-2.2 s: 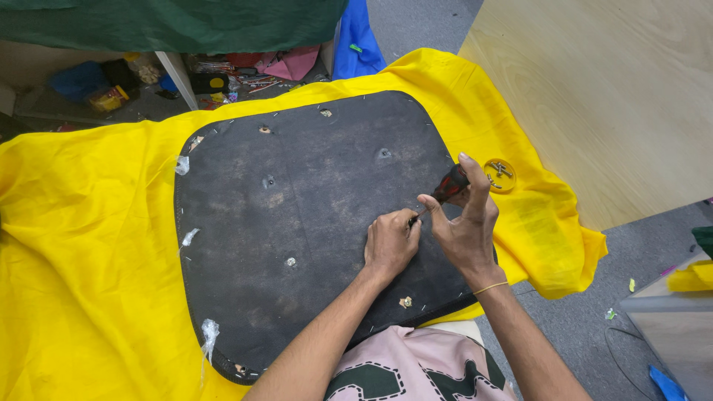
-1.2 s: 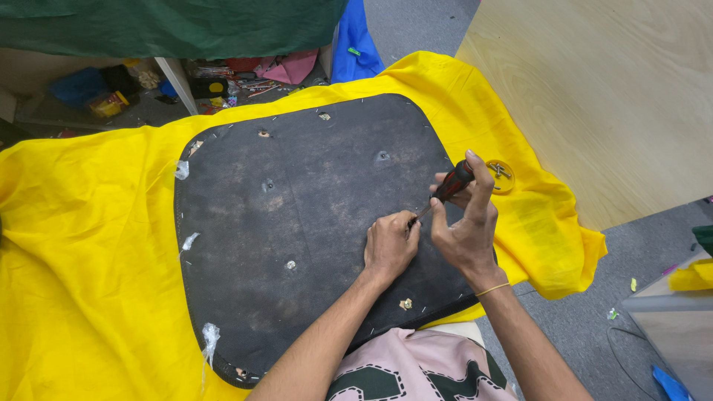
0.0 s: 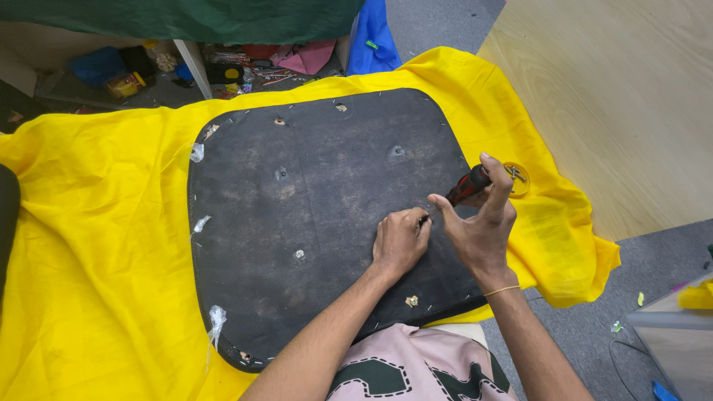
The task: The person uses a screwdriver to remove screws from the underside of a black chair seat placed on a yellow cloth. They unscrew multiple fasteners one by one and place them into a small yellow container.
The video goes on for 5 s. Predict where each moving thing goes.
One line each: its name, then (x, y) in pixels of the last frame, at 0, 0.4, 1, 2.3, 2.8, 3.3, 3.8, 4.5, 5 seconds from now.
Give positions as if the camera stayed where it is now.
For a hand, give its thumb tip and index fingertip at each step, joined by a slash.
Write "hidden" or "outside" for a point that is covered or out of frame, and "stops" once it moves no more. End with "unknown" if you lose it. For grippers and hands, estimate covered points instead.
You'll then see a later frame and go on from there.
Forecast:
red and black screwdriver: (461, 190) (462, 189) (459, 188) (445, 191) (447, 189) (449, 193) (449, 191) (458, 198) (453, 200)
right hand: (435, 198)/(484, 159) (434, 194)/(485, 154) (444, 194)/(476, 153) (438, 197)/(458, 155) (440, 196)/(455, 153) (444, 199)/(468, 161) (457, 169)/(469, 144) (489, 133)/(480, 182) (487, 135)/(464, 173)

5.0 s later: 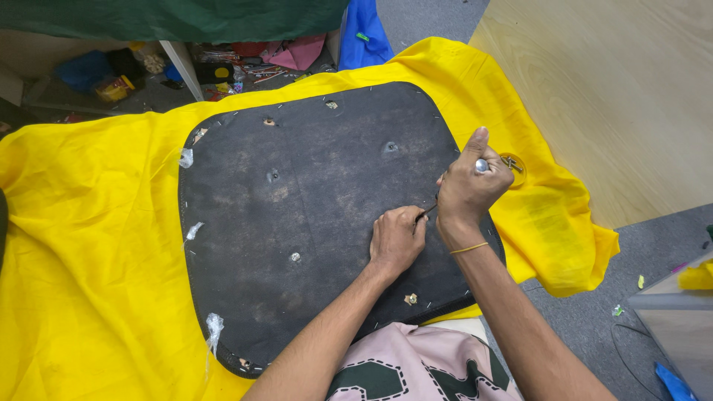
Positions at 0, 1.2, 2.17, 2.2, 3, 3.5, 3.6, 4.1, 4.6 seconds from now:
red and black screwdriver: (448, 195) (443, 190) (563, 179) (560, 180) (544, 152) (454, 138) (454, 142) (455, 154) (458, 157)
small metal screw: hidden hidden hidden hidden (473, 152) (389, 136) (387, 136) (391, 148) (391, 151)
right hand: (480, 128)/(458, 167) (434, 146)/(444, 166) (576, 181)/(590, 182) (574, 182)/(588, 184) (566, 140)/(575, 147) (475, 121)/(480, 133) (474, 125)/(478, 137) (477, 137)/(481, 148) (479, 140)/(484, 152)

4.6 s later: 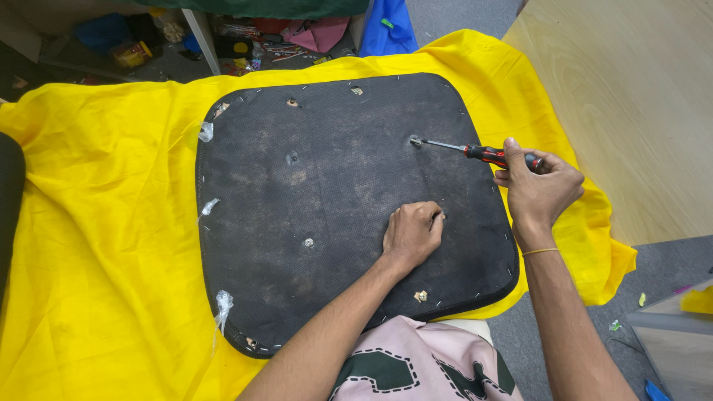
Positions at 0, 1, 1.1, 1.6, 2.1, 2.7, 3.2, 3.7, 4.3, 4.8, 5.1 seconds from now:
red and black screwdriver: (486, 154) (481, 147) (479, 145) (489, 153) (516, 157) (537, 226) (531, 220) (533, 233) (498, 194) (488, 192) (488, 187)
black chair seat: (350, 211) (350, 211) (350, 211) (350, 211) (350, 211) (350, 211) (354, 199) (358, 192) (354, 200) (345, 211) (345, 211)
left hand: (438, 216)/(438, 218) (428, 152)/(422, 133) (430, 145)/(421, 138) (411, 149)/(405, 139) (391, 124)/(385, 131) (191, 199)/(179, 208) (173, 203)/(175, 216) (176, 184)/(176, 196) (246, 154)/(240, 162) (413, 130)/(407, 131) (408, 139)/(407, 136)
right hand: (511, 138)/(513, 151) (502, 132)/(505, 147) (500, 130)/(505, 145) (507, 138)/(518, 146) (562, 127)/(565, 118) (482, 188)/(509, 206) (477, 187)/(501, 197) (484, 195)/(508, 210) (472, 202)/(502, 214) (465, 202)/(491, 210) (467, 200)/(493, 195)

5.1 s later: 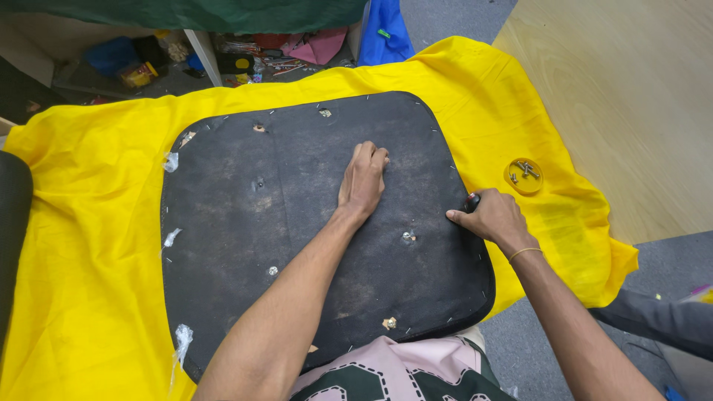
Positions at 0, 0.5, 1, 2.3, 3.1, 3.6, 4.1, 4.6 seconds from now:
red and black screwdriver: (472, 203) (453, 183) (427, 127) (416, 115) (410, 119) (402, 119) (389, 125) (392, 121)
right hand: (450, 217)/(478, 211) (440, 153)/(446, 144) (433, 105)/(449, 93) (395, 123)/(426, 71) (398, 125)/(420, 70) (380, 129)/(412, 74) (367, 137)/(391, 81) (368, 133)/(397, 78)

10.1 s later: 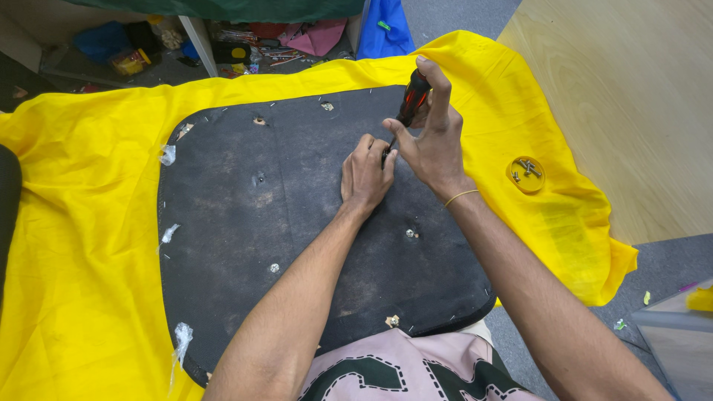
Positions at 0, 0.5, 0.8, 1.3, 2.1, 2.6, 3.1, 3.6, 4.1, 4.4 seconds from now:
right hand: (381, 122)/(422, 65) (376, 127)/(417, 71) (385, 124)/(407, 68) (385, 125)/(407, 67) (382, 126)/(422, 66) (379, 128)/(416, 64) (376, 127)/(419, 60) (390, 123)/(409, 62) (393, 123)/(417, 63) (392, 122)/(419, 61)

